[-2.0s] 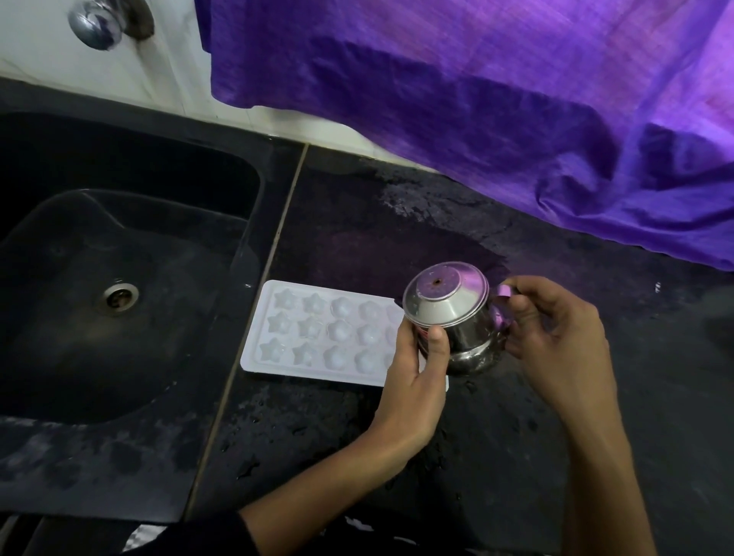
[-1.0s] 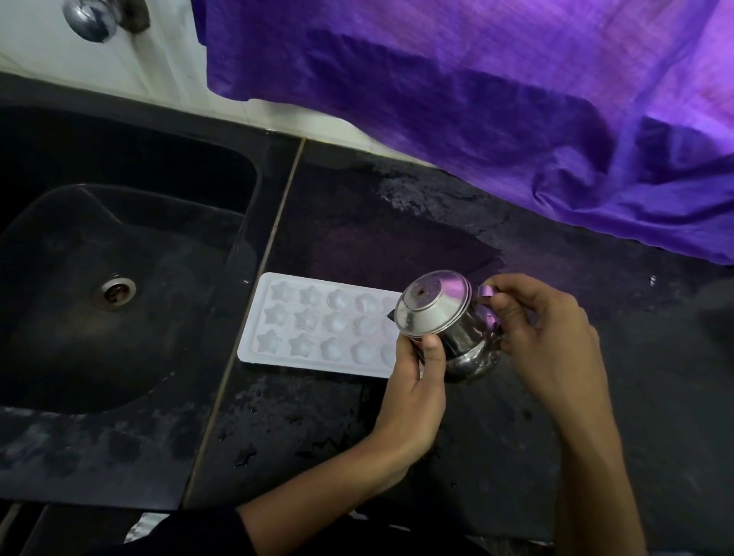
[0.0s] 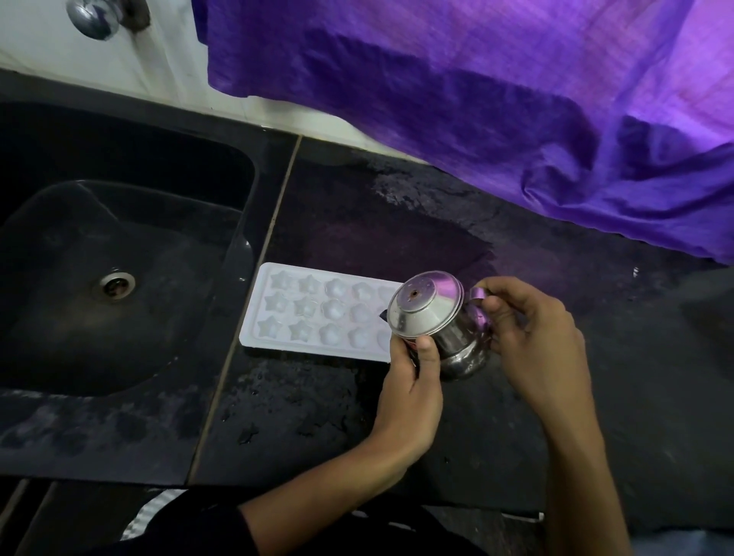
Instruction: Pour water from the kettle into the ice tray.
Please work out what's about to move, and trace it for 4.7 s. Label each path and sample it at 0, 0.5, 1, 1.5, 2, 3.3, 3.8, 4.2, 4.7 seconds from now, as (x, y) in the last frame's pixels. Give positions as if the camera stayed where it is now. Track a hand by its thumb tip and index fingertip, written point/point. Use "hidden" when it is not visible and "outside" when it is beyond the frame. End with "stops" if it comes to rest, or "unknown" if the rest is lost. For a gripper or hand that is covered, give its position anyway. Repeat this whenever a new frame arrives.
small steel kettle: (437, 322) (443, 338) (444, 339) (436, 322) (412, 287) (409, 275) (404, 288) stops
left hand: (427, 329)/(420, 303) (430, 341)/(423, 318) (433, 342)/(426, 319) (427, 329)/(412, 299) (398, 286)/(399, 275) (394, 275)/(390, 263) (390, 295)/(392, 281) (390, 298)/(396, 286) (392, 297)/(391, 283)
right hand: (481, 295)/(467, 298) (484, 311)/(472, 312) (490, 309)/(476, 307) (488, 293)/(472, 294) (454, 252)/(441, 252) (448, 242)/(434, 244) (442, 255)/(426, 255) (440, 258)/(426, 258) (446, 260)/(430, 258)

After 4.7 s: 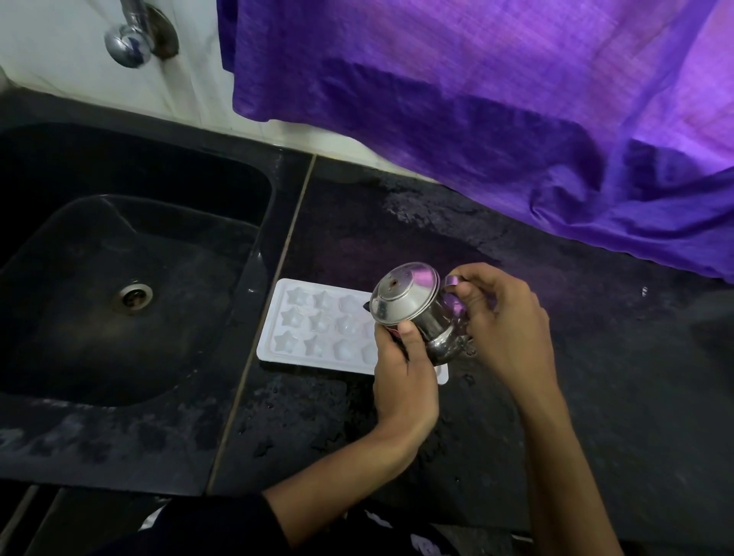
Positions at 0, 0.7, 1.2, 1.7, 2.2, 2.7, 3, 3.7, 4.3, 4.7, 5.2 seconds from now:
small steel kettle: (419, 311) (417, 313) (415, 319) (417, 323) (413, 347) (412, 355) (416, 355) (419, 344) (391, 305) (383, 291) (383, 291)
left hand: (405, 315)/(403, 301) (407, 318)/(395, 294) (400, 318)/(397, 307) (403, 321)/(399, 306) (401, 348)/(394, 327) (398, 353)/(399, 337) (401, 356)/(405, 339) (412, 347)/(402, 322) (378, 303)/(379, 291) (368, 291)/(375, 286) (369, 289)/(375, 283)
right hand: (457, 280)/(443, 279) (459, 286)/(446, 285) (448, 285)/(436, 282) (452, 291)/(441, 291) (453, 314)/(439, 312) (451, 316)/(437, 312) (454, 316)/(440, 313) (471, 311)/(453, 310) (427, 266)/(415, 266) (414, 250)/(403, 249) (411, 249)/(402, 249)

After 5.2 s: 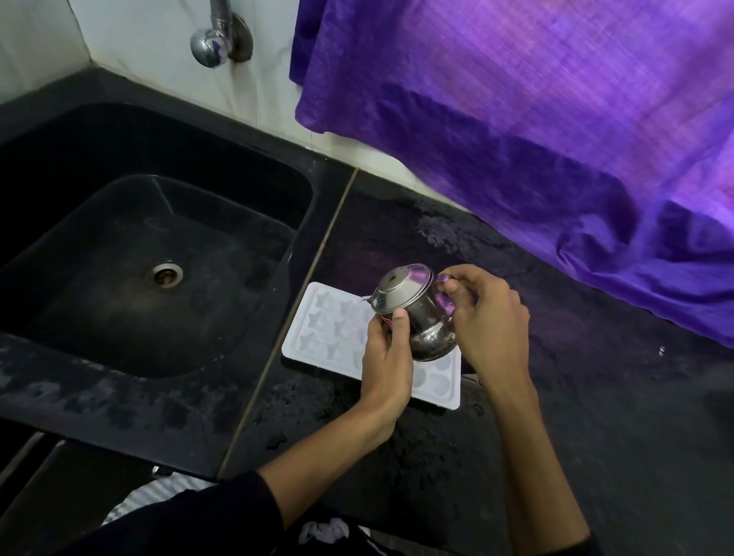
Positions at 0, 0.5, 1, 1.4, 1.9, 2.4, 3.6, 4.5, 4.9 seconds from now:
small steel kettle: (414, 311) (415, 314) (410, 331) (411, 333) (409, 342) (401, 359) (392, 324) (386, 296) (387, 297)
left hand: (402, 307)/(405, 301) (405, 314)/(400, 301) (394, 328)/(399, 322) (395, 329)/(400, 319) (395, 343)/(389, 319) (385, 359)/(390, 342) (378, 325)/(380, 311) (372, 295)/(378, 293) (373, 298)/(373, 289)
right hand: (448, 275)/(438, 274) (454, 288)/(443, 286) (443, 296)/(432, 291) (445, 296)/(433, 293) (449, 312)/(434, 309) (438, 324)/(426, 316) (432, 287)/(418, 285) (415, 257)/(405, 256) (423, 265)/(411, 262)

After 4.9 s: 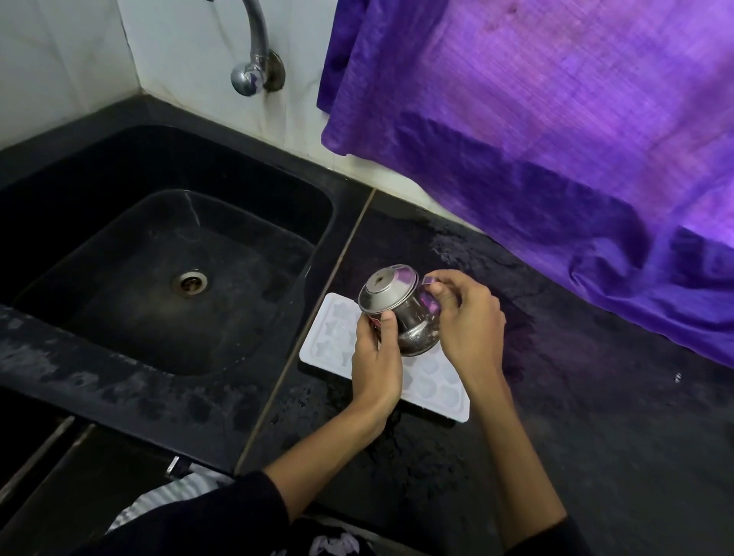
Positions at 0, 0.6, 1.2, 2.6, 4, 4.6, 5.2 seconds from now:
small steel kettle: (400, 308) (393, 329) (393, 329) (384, 354) (409, 240) (405, 217) (404, 224)
left hand: (387, 309)/(387, 301) (377, 327)/(387, 324) (379, 326)/(387, 321) (369, 350)/(382, 345) (415, 254)/(379, 221) (407, 235)/(379, 206) (388, 225)/(361, 202)
right hand: (435, 279)/(424, 276) (418, 288)/(410, 284) (427, 294)/(416, 290) (417, 315)/(406, 309) (446, 248)/(436, 239) (434, 230)/(426, 222) (438, 245)/(445, 228)

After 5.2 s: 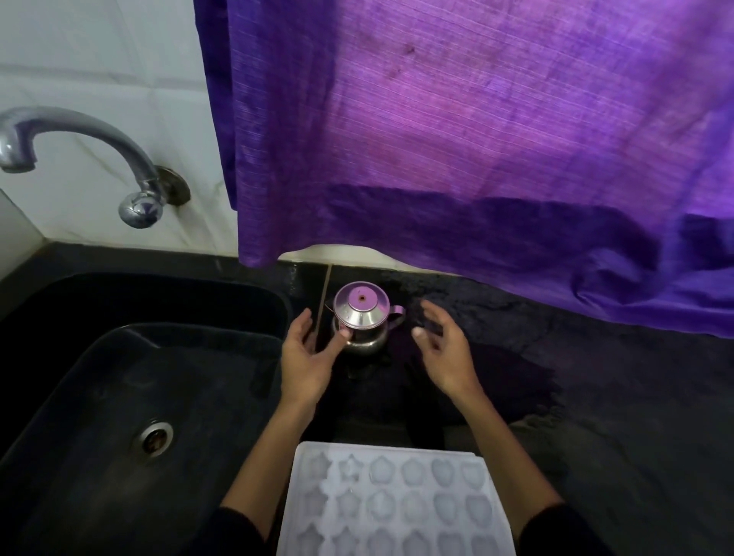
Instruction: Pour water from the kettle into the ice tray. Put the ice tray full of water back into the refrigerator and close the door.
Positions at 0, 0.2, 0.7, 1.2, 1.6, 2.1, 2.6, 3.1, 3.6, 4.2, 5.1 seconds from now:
white ice tray: (397, 507) (397, 507) (398, 507) (398, 517) (375, 523) outside outside hidden hidden hidden hidden
left hand: (347, 334)/(310, 308) (289, 402)/(288, 381) (280, 533)/(294, 501) (274, 552)/(291, 513) outside/(251, 525) outside unknown
right hand: (415, 330)/(419, 304) (485, 398)/(488, 372) (510, 543)/(496, 512) outside/(497, 524) (505, 554)/(489, 513) (379, 551)/(359, 515) outside unknown

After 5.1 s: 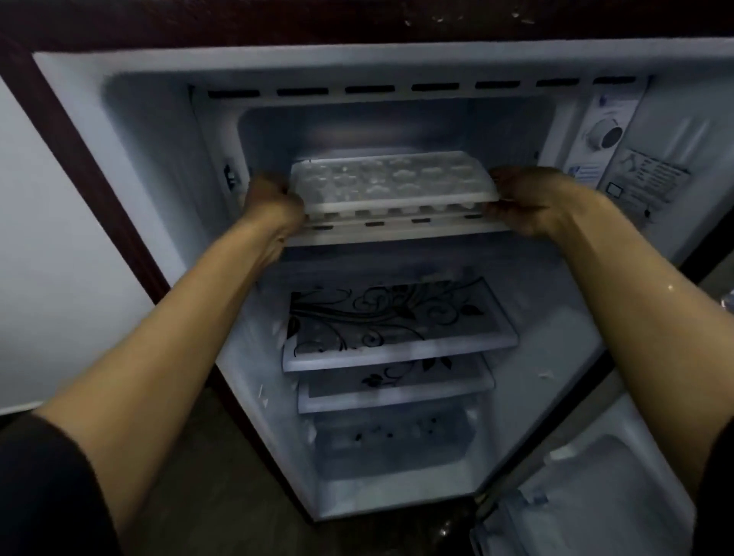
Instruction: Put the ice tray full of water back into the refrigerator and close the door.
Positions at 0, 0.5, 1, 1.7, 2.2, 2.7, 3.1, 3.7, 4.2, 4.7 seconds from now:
maroon refrigerator door: (619, 493) (619, 493) (619, 493) (619, 493) (619, 493) outside outside outside (518, 449) (478, 371)
right hand: (479, 181)/(465, 177) (453, 168)/(442, 167) (469, 181)/(472, 181) outside unknown

